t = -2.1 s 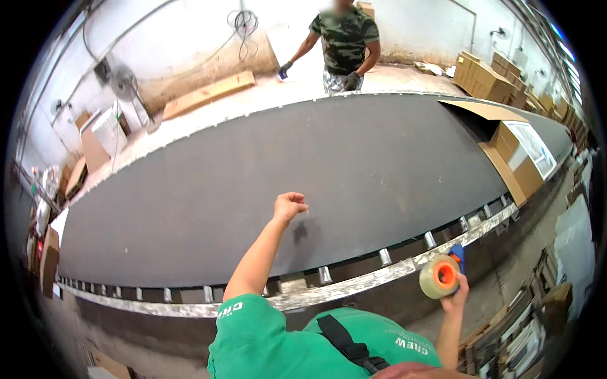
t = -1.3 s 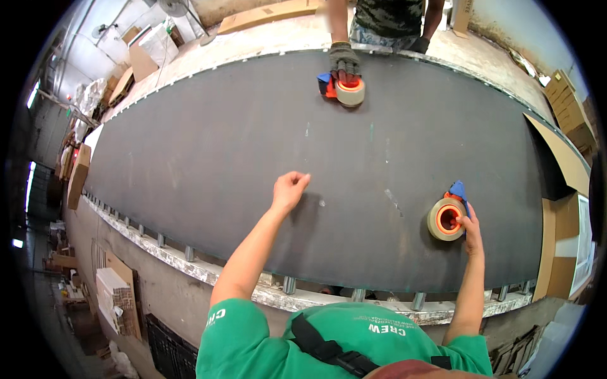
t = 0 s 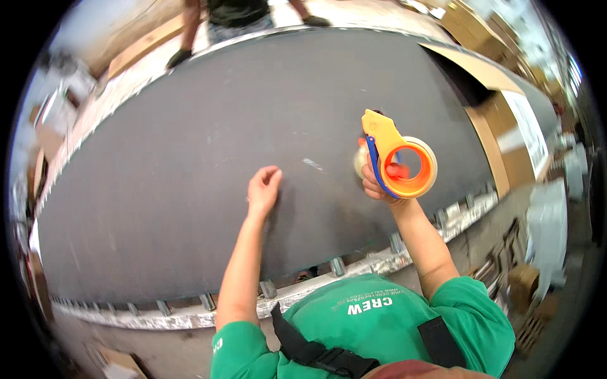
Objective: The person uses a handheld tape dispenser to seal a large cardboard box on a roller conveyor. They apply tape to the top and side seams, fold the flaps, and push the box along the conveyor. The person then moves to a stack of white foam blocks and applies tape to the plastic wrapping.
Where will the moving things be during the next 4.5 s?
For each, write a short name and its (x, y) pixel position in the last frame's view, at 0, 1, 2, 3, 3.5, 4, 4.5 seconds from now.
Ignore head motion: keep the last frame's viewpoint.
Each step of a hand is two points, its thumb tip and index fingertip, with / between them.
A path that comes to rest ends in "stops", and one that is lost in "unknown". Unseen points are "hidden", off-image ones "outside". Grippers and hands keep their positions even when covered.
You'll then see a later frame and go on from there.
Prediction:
orange and blue tape dispenser: (398, 159) (493, 292) (527, 231) (531, 197) (536, 199) (547, 212) (554, 200)
left hand: (281, 172)/(278, 169) (481, 298)/(477, 291) (523, 229)/(520, 228) (524, 207)/(521, 206) (531, 190)/(528, 189) (547, 188)/(545, 187) (549, 182)/(547, 182)
right hand: (389, 166)/(376, 163) (476, 290)/(474, 282) (521, 236)/(517, 230) (527, 200)/(522, 198) (532, 202)/(529, 200) (544, 215)/(542, 212) (551, 202)/(549, 201)

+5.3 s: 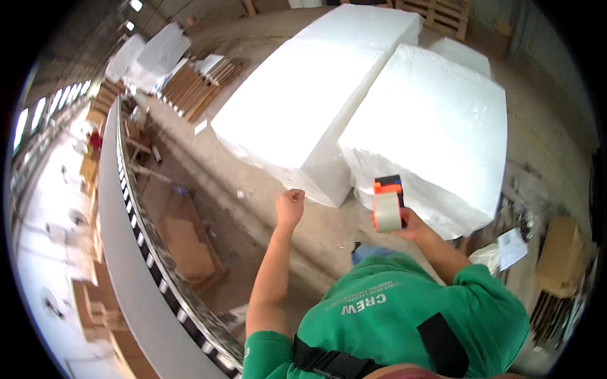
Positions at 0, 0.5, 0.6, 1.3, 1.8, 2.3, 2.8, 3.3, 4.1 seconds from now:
orange and blue tape dispenser: (388, 205) (352, 161) (363, 162) (347, 167) (348, 173) (327, 146) (303, 114) (307, 118) (310, 105)
left hand: (302, 195)/(301, 194) (292, 153)/(289, 145) (293, 151)/(291, 147) (290, 161)/(286, 158) (287, 158)/(284, 155) (288, 158)/(292, 154) (289, 161)/(294, 159) (296, 149)/(302, 139) (278, 216)/(275, 218)
right hand: (389, 211)/(376, 207) (349, 184)/(345, 175) (358, 173)/(352, 165) (342, 169)/(342, 165) (345, 177)/(343, 172) (323, 152)/(321, 147) (300, 119)/(297, 117) (299, 124)/(297, 121) (305, 111)/(305, 111)

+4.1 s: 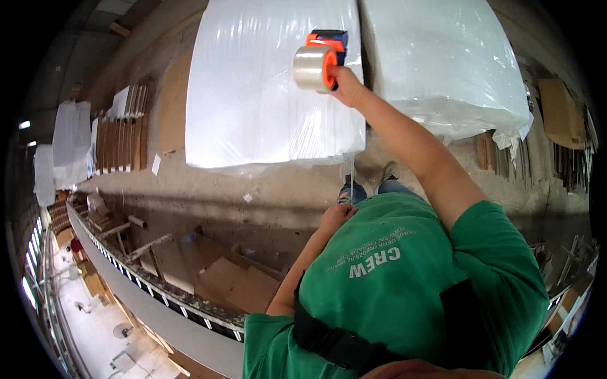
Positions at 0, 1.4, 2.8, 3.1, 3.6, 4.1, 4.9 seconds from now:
orange and blue tape dispenser: (320, 63) (352, 135) (441, 185) (434, 190) (424, 199) (375, 229) (316, 238)
left hand: (354, 209)/(349, 211) (374, 187)/(371, 184) (345, 181)/(342, 163) (332, 193)/(325, 179) (308, 173)/(311, 158) (321, 179)/(327, 170) (265, 176)/(267, 172)
right hand: (321, 73)/(314, 73) (367, 143)/(362, 136) (443, 191)/(438, 188) (438, 198)/(434, 194) (428, 205)/(425, 204) (376, 236)/(379, 228) (322, 247)/(327, 226)

